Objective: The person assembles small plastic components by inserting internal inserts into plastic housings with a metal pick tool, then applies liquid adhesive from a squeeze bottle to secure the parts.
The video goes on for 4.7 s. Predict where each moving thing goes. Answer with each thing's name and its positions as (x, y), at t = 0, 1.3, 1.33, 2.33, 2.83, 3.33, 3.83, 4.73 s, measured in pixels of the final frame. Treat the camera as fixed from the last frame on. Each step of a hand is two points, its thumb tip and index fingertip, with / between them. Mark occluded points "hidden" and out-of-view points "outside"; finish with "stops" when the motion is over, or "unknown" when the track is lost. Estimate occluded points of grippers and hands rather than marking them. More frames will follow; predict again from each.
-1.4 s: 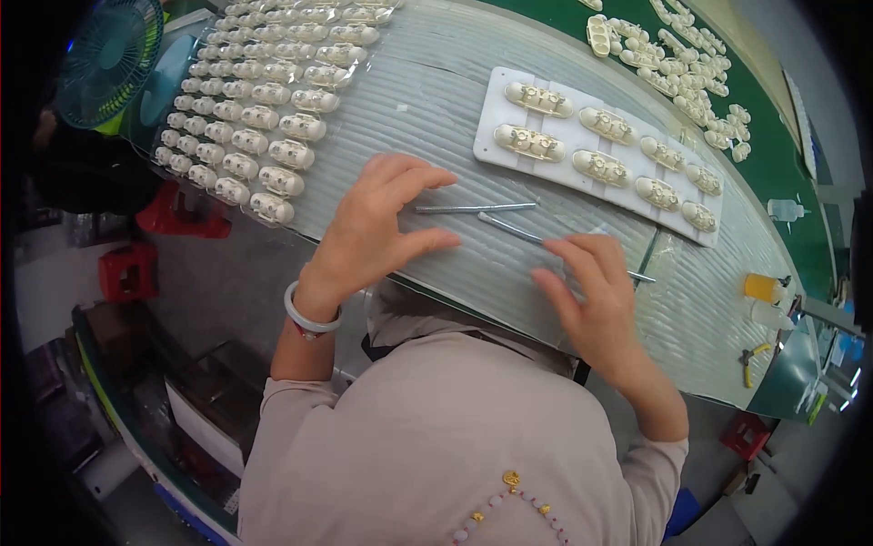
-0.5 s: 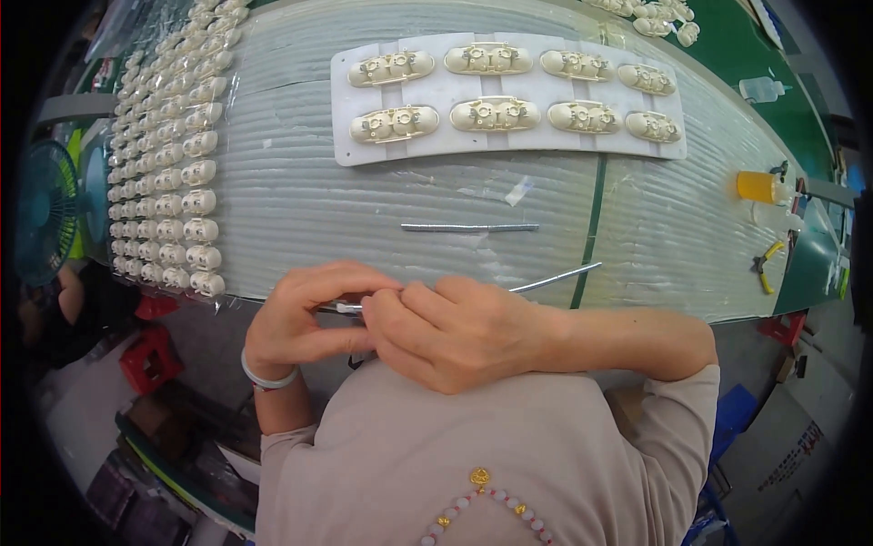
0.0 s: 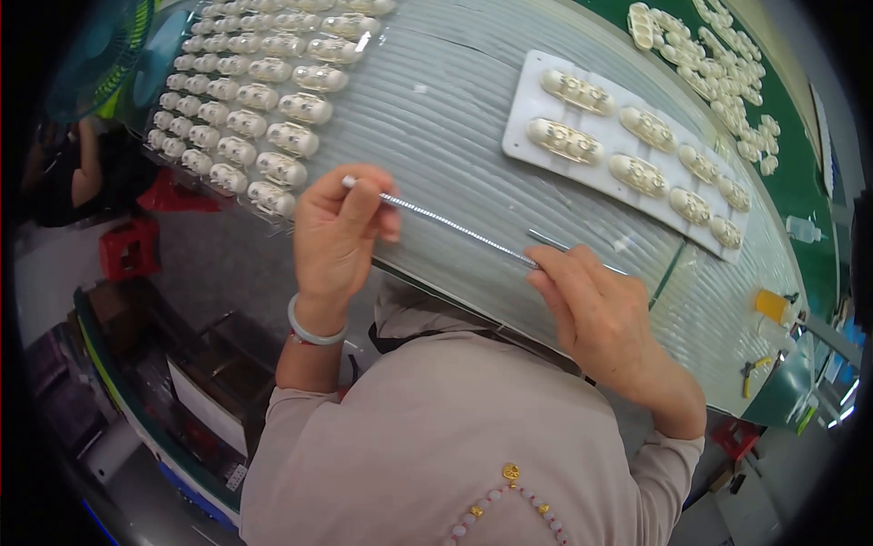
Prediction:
silver ribbed metal rod with white tip: (471, 235) (526, 205) (520, 207) (484, 59) (752, 129) (740, 144) (740, 154) (745, 142)
plain silver ribbed metal rod: (573, 251) (659, 289) (658, 291) (630, 287) stops
left hand: (366, 190)/(387, 186) (517, 209)/(520, 185) (529, 223)/(532, 198) (554, 85)/(556, 66) (756, 188)/(750, 179) (743, 175)/(740, 164) (744, 175)/(740, 165) (741, 189)/(744, 179)
right hand: (529, 289)/(535, 264) (574, 250)/(572, 224) (575, 254)/(573, 230) (543, 272)/(548, 235) (735, 229)/(746, 207) (733, 208)/(728, 198) (738, 203)/(731, 196) (741, 203)/(729, 195)

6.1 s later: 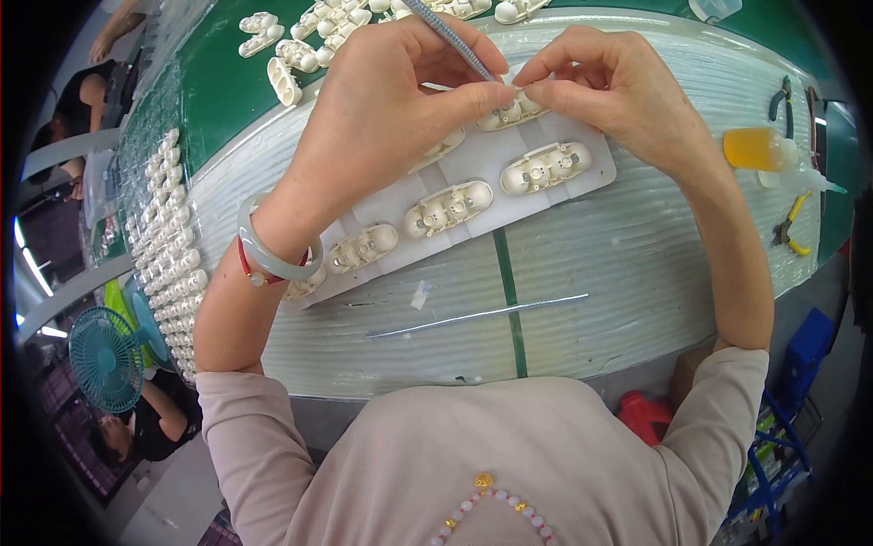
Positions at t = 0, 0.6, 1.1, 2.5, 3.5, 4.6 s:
silver ribbed metal rod with white tip: (447, 35) (453, 59) (305, 13) (357, 87) (338, 110) (284, 154)
left hand: (501, 99)/(493, 78) (486, 114)/(494, 96) (388, 44)/(380, 34) (421, 132)/(417, 117) (392, 147)/(389, 141) (329, 178)/(322, 170)
right hand: (541, 96)/(535, 89) (520, 112)/(534, 100) (521, 115)/(538, 98) (439, 116)/(447, 130) (423, 131)/(443, 135) (427, 133)/(440, 133)

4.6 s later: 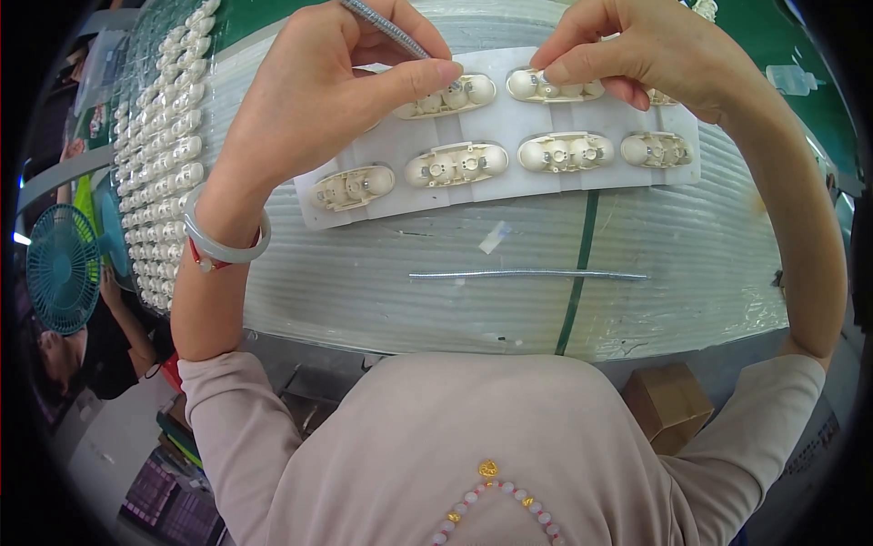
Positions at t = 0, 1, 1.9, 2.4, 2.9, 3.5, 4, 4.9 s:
silver ribbed metal rod with white tip: (390, 30) (401, 28) (373, 57) (295, 80) (314, 73) (294, 64) (249, 118) (279, 91)
left hand: (437, 75)/(426, 65) (446, 66)/(426, 48) (409, 81)/(397, 70) (341, 111)/(333, 98) (343, 108)/(335, 104) (329, 97)/(325, 87) (293, 142)/(293, 129) (318, 116)/(308, 109)
right hand: (558, 73)/(557, 80) (468, 64)/(475, 73) (443, 76)/(475, 85) (437, 90)/(443, 84) (427, 86)/(451, 82) (362, 88)/(389, 102) (380, 123)/(385, 123) (344, 107)/(366, 105)

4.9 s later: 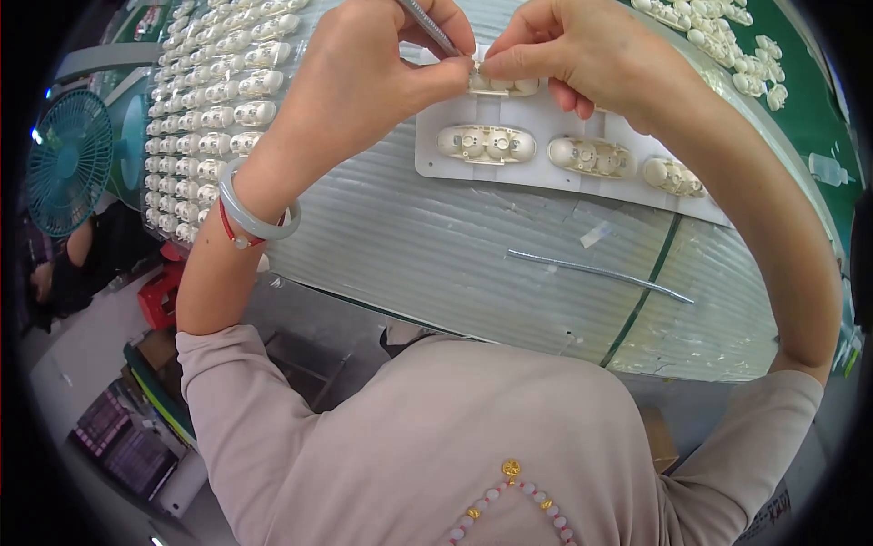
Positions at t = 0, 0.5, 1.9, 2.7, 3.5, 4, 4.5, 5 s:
silver ribbed metal rod with white tip: (427, 25) (429, 29) (318, 208) (726, 130) (733, 132) (735, 108) (731, 136) (732, 142)
left hand: (461, 65)/(451, 54) (449, 67)/(451, 55) (382, 222)/(367, 176) (737, 190)/(730, 168) (727, 183)/(734, 171) (731, 154)/(733, 133) (729, 165)/(727, 137) (725, 180)/(730, 163)
right hand: (496, 67)/(509, 75) (491, 67)/(514, 80) (482, 75)/(502, 67) (733, 214)/(740, 183) (738, 194)/(722, 193) (733, 191)/(723, 187) (732, 185)/(722, 175) (730, 184)/(724, 184)

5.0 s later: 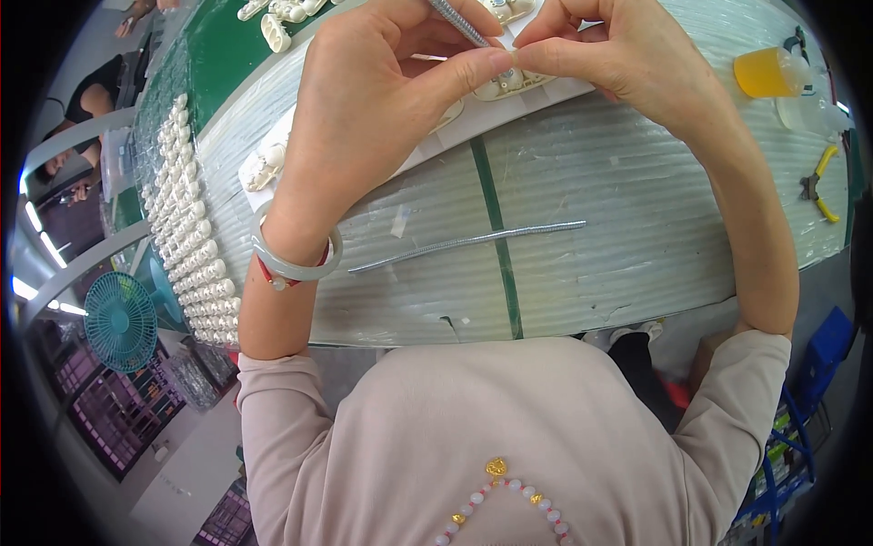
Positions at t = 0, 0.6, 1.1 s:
silver ribbed metal rod with white tip: (456, 19) (451, 16) (419, 20)
left hand: (492, 61)/(486, 37) (475, 70)/(485, 49) (481, 70)/(477, 43)

